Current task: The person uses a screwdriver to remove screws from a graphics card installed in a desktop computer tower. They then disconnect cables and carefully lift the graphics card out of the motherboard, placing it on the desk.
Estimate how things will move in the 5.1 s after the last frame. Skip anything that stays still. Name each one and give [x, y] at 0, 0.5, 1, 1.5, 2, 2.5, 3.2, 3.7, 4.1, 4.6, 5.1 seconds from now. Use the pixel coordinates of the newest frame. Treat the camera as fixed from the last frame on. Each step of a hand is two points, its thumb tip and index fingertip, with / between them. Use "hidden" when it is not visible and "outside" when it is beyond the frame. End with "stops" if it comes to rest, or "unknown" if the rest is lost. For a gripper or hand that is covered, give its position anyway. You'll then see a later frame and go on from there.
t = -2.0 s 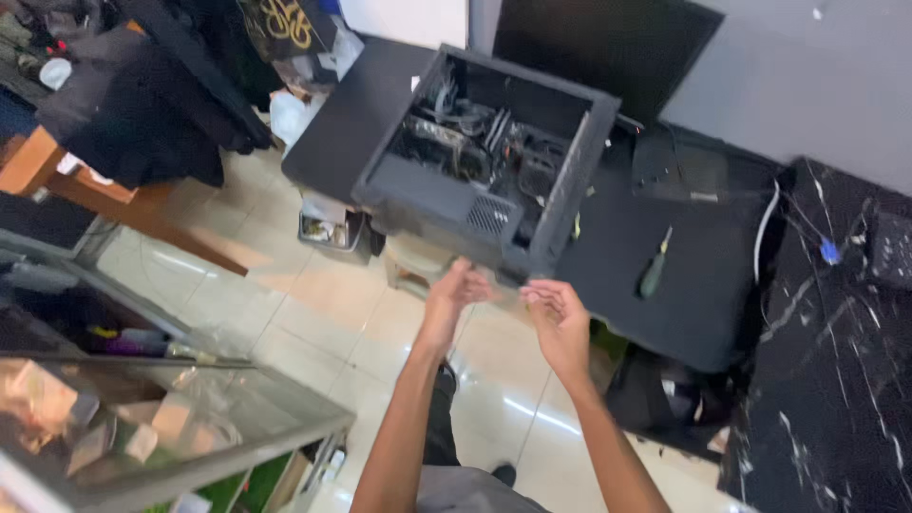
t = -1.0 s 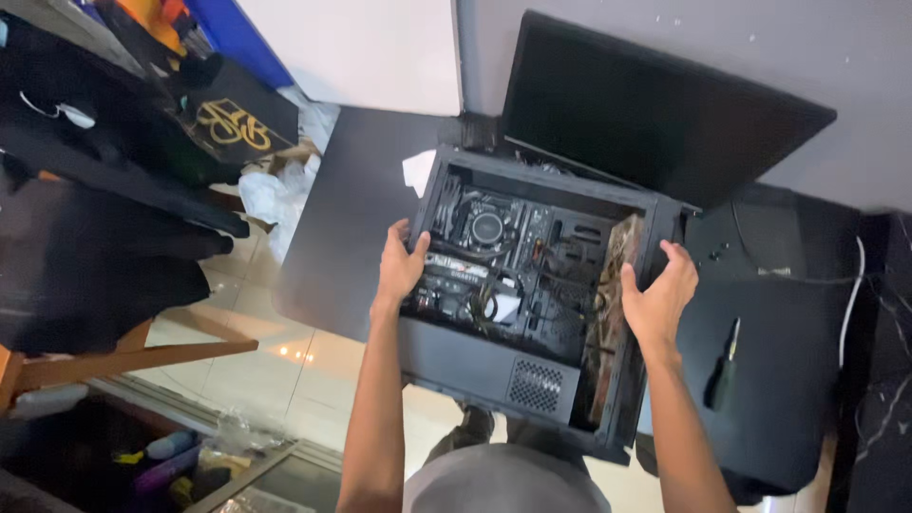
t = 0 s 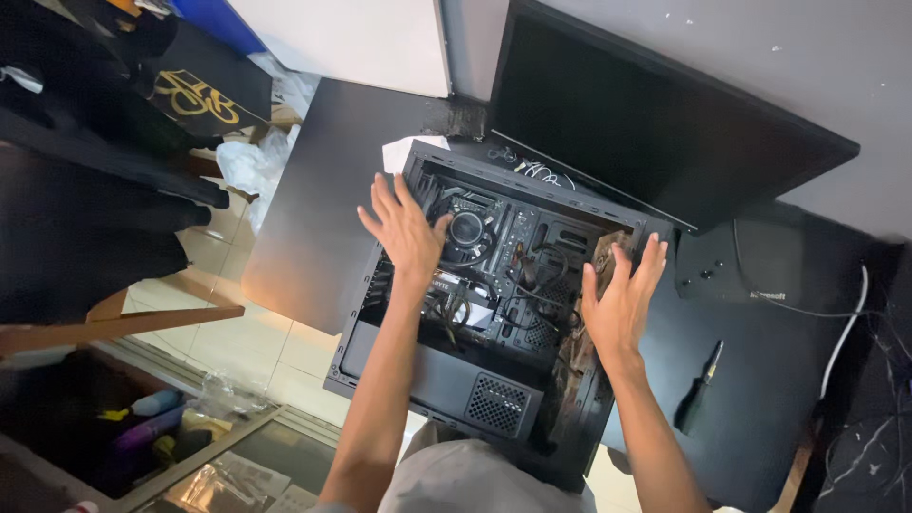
green-handled screwdriver: [697, 392] [697, 392] [697, 392] [697, 392] [697, 392] [697, 392] [697, 392] [697, 392] [701, 366] [701, 351] [569, 297]
left hand: [450, 221]/[398, 177] [424, 248]/[376, 225] [410, 267]/[375, 229] [358, 236]/[373, 235] [370, 249]/[383, 244] [378, 262]/[382, 257] [343, 276]/[352, 267] [492, 328]/[499, 304] [681, 419]/[671, 390] [702, 442]/[679, 396] [544, 355]/[542, 321]
right hand: [590, 265]/[616, 246] [590, 272]/[612, 252] [507, 270]/[513, 260] [417, 247]/[426, 254] [414, 254]/[422, 251] [365, 254]/[368, 245] [346, 234]/[350, 213] [533, 283]/[544, 256] [693, 380]/[711, 374] [690, 369]/[700, 365] [554, 338]/[567, 315]

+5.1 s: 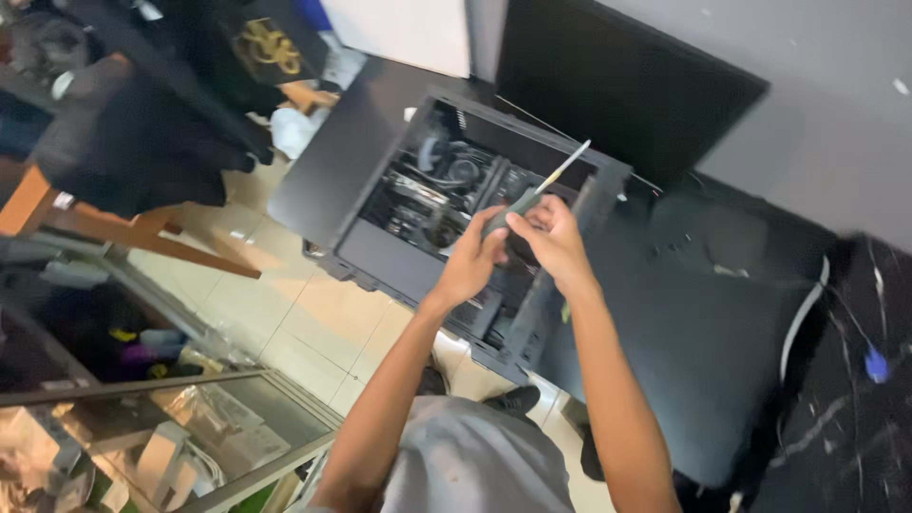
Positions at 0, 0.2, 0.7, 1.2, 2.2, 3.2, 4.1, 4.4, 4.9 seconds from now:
green-handled screwdriver: [530, 197] [437, 198] [303, 168] [314, 172] [326, 168] [330, 167] [340, 171] [333, 165] [330, 164]
left hand: [500, 229]/[504, 209] [408, 228]/[413, 209] [272, 170]/[271, 156] [288, 165]/[281, 150] [299, 158]/[311, 150] [296, 148]/[312, 146] [308, 132]/[317, 148] [303, 139]/[312, 141] [298, 140]/[304, 125]
right hand: [510, 218]/[525, 206] [441, 194]/[445, 178] [323, 165]/[322, 164] [333, 173]/[336, 172] [321, 169]/[340, 167] [330, 168]/[346, 174] [341, 169]/[355, 175] [338, 154]/[345, 179] [340, 153]/[341, 177]

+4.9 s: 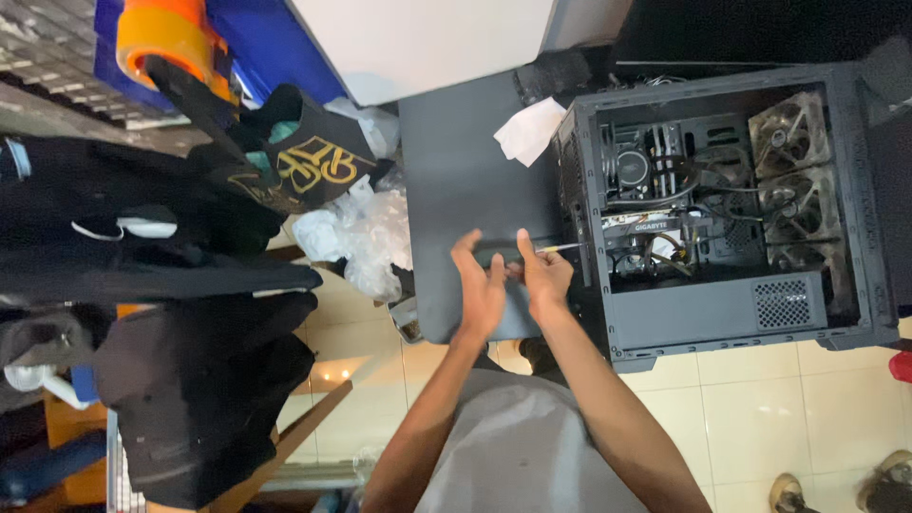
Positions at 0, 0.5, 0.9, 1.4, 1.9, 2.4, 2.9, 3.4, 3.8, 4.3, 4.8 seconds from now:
green-handled screwdriver: [522, 254] [523, 248] [522, 253] [523, 261] [519, 260] [518, 252] [527, 254] [534, 297] [607, 297] [616, 298] [617, 280]
left hand: [491, 256]/[474, 233] [491, 263]/[475, 234] [484, 239]/[480, 274] [491, 243]/[473, 246] [502, 275]/[482, 283] [500, 239]/[483, 272] [505, 242]/[500, 284] [525, 231]/[526, 229] [582, 252]/[586, 236] [584, 245]/[587, 240] [572, 234]/[572, 233]
right hand: [516, 234]/[523, 257] [515, 232]/[521, 256] [515, 252]/[519, 238] [514, 251]/[518, 241] [514, 261]/[519, 243] [512, 251]/[517, 229] [516, 262]/[522, 234] [519, 304]/[522, 282] [599, 304]/[606, 274] [610, 307]/[608, 278] [616, 288]/[605, 257]

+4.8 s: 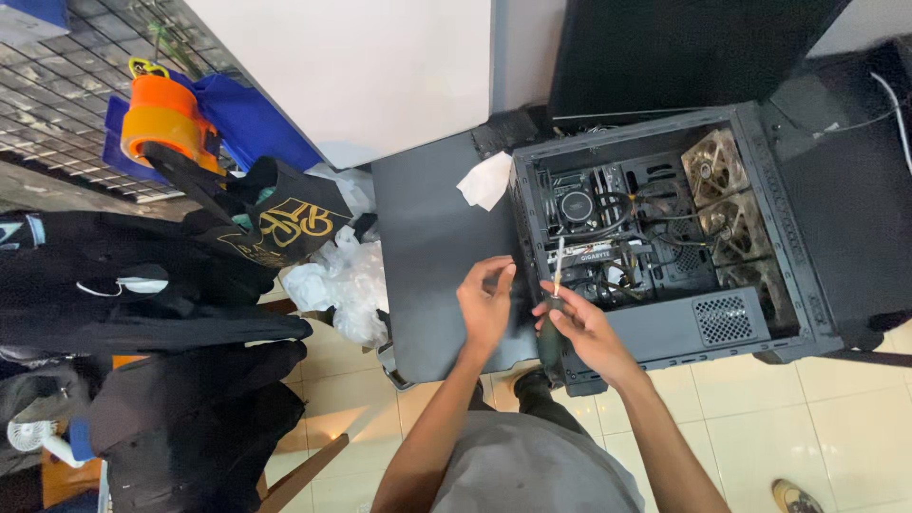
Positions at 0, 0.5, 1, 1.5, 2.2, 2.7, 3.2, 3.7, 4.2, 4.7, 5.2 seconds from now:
green-handled screwdriver: [553, 304] [534, 277] [580, 280] [565, 280] [563, 282] [680, 307] [791, 255] [891, 224] [778, 234] [828, 237] [893, 239]
left hand: [510, 265]/[510, 264] [513, 260]/[510, 247] [534, 274]/[529, 270] [528, 277]/[524, 272] [512, 271]/[514, 272] [633, 261]/[636, 247] [782, 258]/[783, 249] outside/[889, 212] [821, 236]/[780, 250] [868, 222]/[795, 227] [747, 225]/[736, 218]
right hand: [551, 310]/[542, 284] [538, 285]/[527, 263] [551, 281]/[568, 284] [545, 289]/[556, 283] [543, 292]/[554, 294] [652, 301]/[666, 307] [784, 273]/[787, 255] [880, 238]/[877, 211] [770, 241]/[771, 232] [821, 228]/[826, 217] [750, 217]/[741, 204]

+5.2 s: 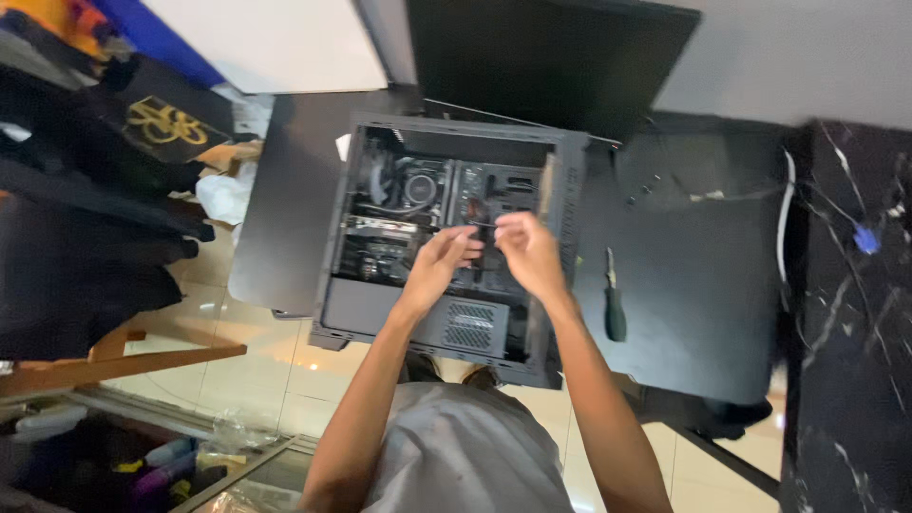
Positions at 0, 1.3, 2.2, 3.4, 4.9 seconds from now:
graphics card power cable: hidden [428, 252] [436, 260] [421, 257] [468, 266]
left hand: [464, 236]/[475, 231] [393, 242]/[402, 223] [401, 243]/[409, 221] [397, 244]/[409, 219] [467, 267]/[464, 266]
right hand: [498, 236]/[497, 222] [432, 231]/[425, 242] [437, 226]/[431, 233] [440, 217]/[425, 228] [469, 266]/[476, 256]

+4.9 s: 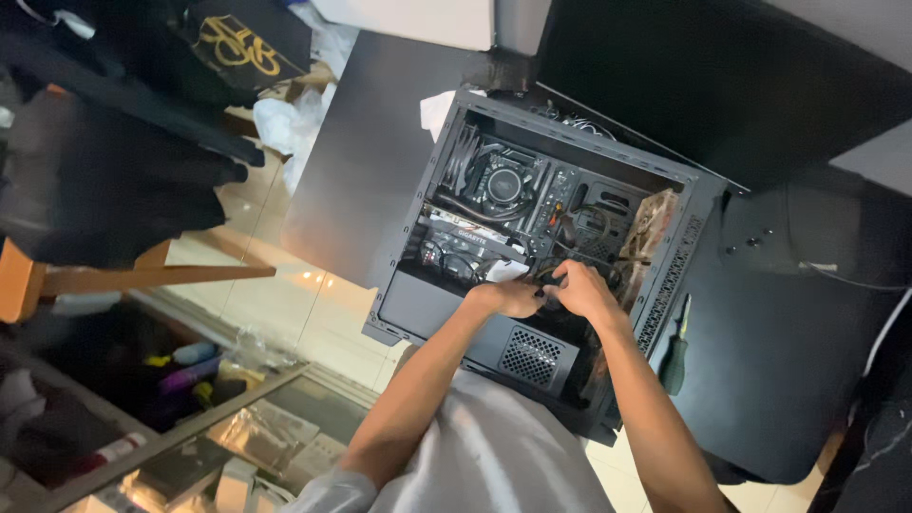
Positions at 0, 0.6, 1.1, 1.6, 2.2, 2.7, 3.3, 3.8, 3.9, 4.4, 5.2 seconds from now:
graphics card power cable: [546, 291] [510, 288] [493, 292] [498, 297] [530, 292] [503, 291] [512, 291] [530, 290] stops
black CPU cooler hoses: [496, 218] [496, 218] [496, 218] [496, 218] [496, 218] [496, 218] [496, 218] [496, 218] [496, 218] [493, 182] [506, 177]
left hand: [548, 296]/[539, 287] [497, 287]/[493, 280] [488, 290]/[475, 265] [495, 293]/[477, 270] [517, 281]/[514, 286] [481, 290]/[482, 279] [473, 280]/[483, 267] [478, 237]/[479, 226] [475, 235]/[482, 220] [483, 223]/[484, 185] [488, 191]/[489, 176]
right hand: [546, 290]/[554, 278] [510, 297]/[505, 262] [497, 300]/[498, 296] [506, 308]/[504, 304] [537, 303]/[537, 300] [521, 297]/[520, 294] [528, 283]/[534, 275] [505, 252]/[506, 246] [496, 242]/[498, 224] [498, 184]/[493, 179] [524, 197]/[539, 164]

